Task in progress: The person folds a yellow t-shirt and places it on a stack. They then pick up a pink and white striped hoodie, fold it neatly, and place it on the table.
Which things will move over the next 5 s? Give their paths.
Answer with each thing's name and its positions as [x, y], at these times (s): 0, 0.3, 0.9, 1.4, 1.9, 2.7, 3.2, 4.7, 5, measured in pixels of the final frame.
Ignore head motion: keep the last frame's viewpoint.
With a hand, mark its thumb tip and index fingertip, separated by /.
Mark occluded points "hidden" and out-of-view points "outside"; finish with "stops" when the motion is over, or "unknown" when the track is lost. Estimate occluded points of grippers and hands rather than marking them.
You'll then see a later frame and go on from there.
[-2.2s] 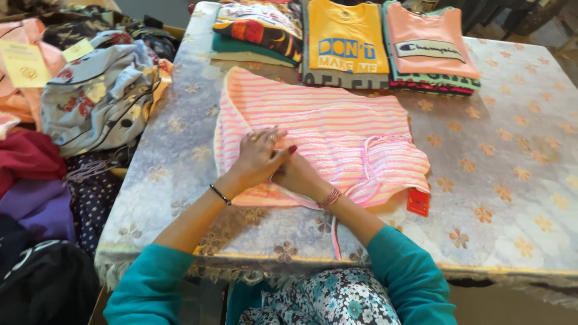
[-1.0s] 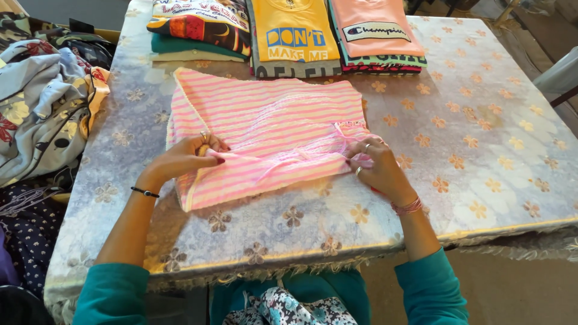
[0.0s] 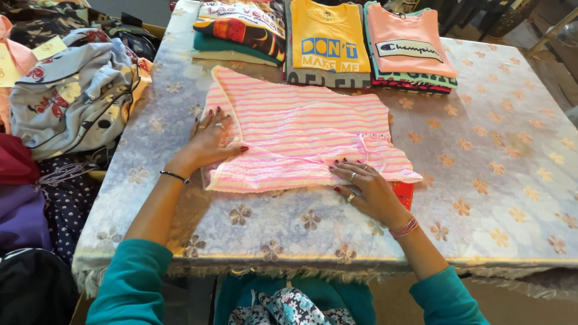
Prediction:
pink and white striped top: [305, 135] [303, 139] [300, 148] stops
left hand: [245, 151]/[229, 118] [227, 101]/[227, 99] [223, 95]/[217, 69] [232, 91]/[227, 77] [222, 126]/[219, 117] [223, 138]/[220, 125] [228, 148]/[229, 135] [223, 147]/[227, 133] [224, 145]/[232, 123]
right hand: [338, 189]/[332, 169] [355, 151]/[354, 150] [361, 104]/[361, 95] [315, 100]/[306, 76] [321, 100]/[319, 91] [339, 126]/[331, 113] [341, 113]/[352, 93] [388, 115]/[379, 106] [404, 119]/[400, 101]

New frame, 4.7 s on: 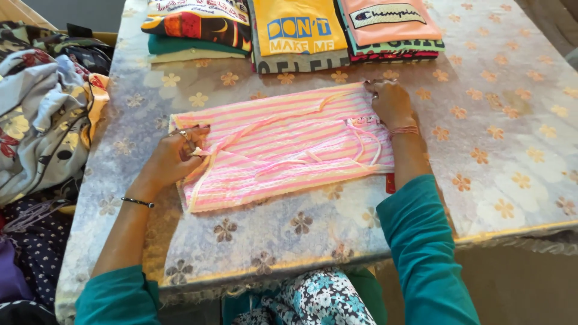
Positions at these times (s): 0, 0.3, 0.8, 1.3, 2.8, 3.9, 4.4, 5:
left hand: [201, 159]/[203, 143] [201, 158]/[205, 133] [203, 160]/[202, 144] [223, 167]/[221, 154] [223, 166]/[216, 155] [223, 160]/[213, 127] [204, 152]/[199, 145] [200, 144]/[190, 137]
right hand: [377, 94]/[366, 85] [395, 96]/[387, 76] [414, 175]/[399, 156] [405, 155]/[402, 146] [398, 137]/[408, 138] [351, 102]/[357, 84] [267, 143]/[266, 124] [227, 151]/[220, 148]

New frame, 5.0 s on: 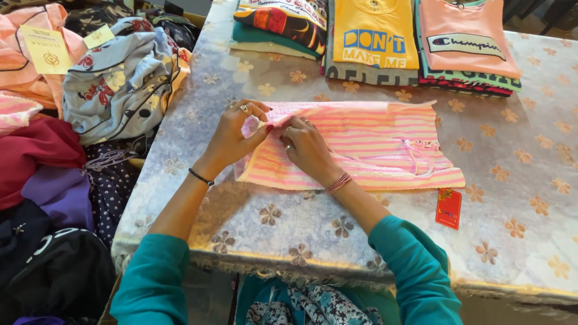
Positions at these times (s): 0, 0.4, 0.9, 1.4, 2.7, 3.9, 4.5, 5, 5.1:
pink and white striped top: [348, 146] [344, 146] [346, 148] [341, 148] [319, 149] [334, 145] [359, 151] [370, 156] [371, 158]
left hand: [267, 128]/[260, 120] [271, 154]/[266, 145] [255, 112]/[259, 107] [255, 126]/[222, 103] [255, 142]/[255, 129] [311, 104]/[307, 92] [402, 132]/[386, 116] [398, 117]/[397, 111] [389, 112]/[387, 109]
right hand: [285, 141]/[279, 136] [288, 153]/[287, 145] [282, 184]/[277, 153] [278, 197]/[280, 151] [405, 129]/[405, 99] [373, 129]/[388, 109] [416, 109]/[387, 116] [423, 116]/[397, 121] [420, 119]/[400, 122]

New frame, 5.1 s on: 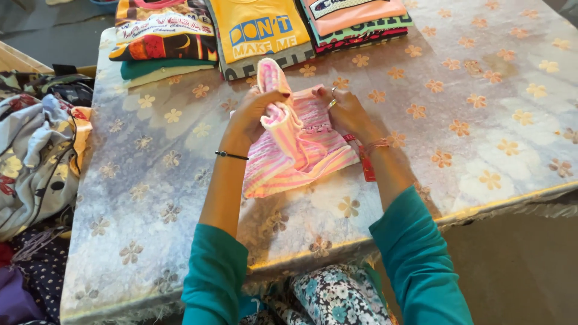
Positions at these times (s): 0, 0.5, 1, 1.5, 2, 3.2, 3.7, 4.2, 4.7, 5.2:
pink and white striped top: [294, 143] [287, 138] [295, 141] [290, 141] [281, 144] [283, 140] [284, 141] [284, 139] [287, 135] [289, 140]
left hand: [285, 95]/[283, 93] [289, 96]/[286, 89] [314, 121]/[304, 108] [307, 115]/[296, 104] [311, 120]/[303, 108] [314, 119]/[296, 103] [312, 119]/[300, 104] [303, 103]/[306, 96] [237, 95]/[237, 109] [264, 95]/[253, 82]
right hand: [323, 89]/[313, 98] [315, 173]/[314, 159] [340, 133]/[324, 126] [327, 109]/[310, 98] [320, 89]/[311, 97] [338, 151]/[319, 131] [316, 103]/[313, 91] [317, 87]/[316, 101] [316, 96]/[318, 104] [313, 102]/[319, 105]

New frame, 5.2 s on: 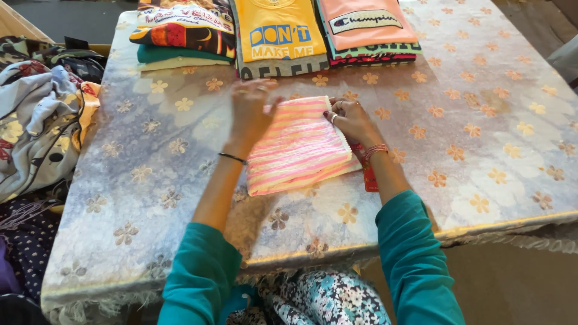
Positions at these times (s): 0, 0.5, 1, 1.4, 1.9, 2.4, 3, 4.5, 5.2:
left hand: [282, 99]/[272, 85] [345, 150]/[327, 100] [354, 172]/[343, 138] [314, 175]/[328, 145] [314, 168]/[320, 146] [344, 170]/[340, 145] [337, 166]/[337, 150] [248, 116]/[240, 108] [248, 116]/[245, 127]
right hand: [326, 113]/[331, 116] [332, 105]/[333, 92] [328, 114]/[327, 91] [329, 113]/[327, 93] [328, 112]/[327, 94] [334, 93]/[339, 99] [325, 105]/[328, 94] [324, 116]/[323, 105] [326, 113]/[321, 120]

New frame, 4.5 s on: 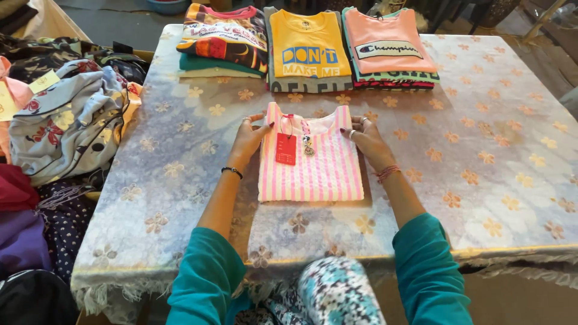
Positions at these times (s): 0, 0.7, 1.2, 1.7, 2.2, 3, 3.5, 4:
left hand: [271, 124]/[263, 117] [272, 125]/[267, 135] [276, 140]/[265, 154] [282, 149]/[268, 154] [278, 145]/[268, 152] [274, 114]/[278, 122] [276, 113]/[272, 119] [269, 105]/[270, 115]
right hand: [344, 131]/[343, 120] [346, 128]/[341, 134] [345, 134]/[343, 142] [349, 144]/[356, 141] [352, 132]/[354, 142] [350, 124]/[353, 138] [351, 124]/[352, 126] [352, 120]/[351, 127]

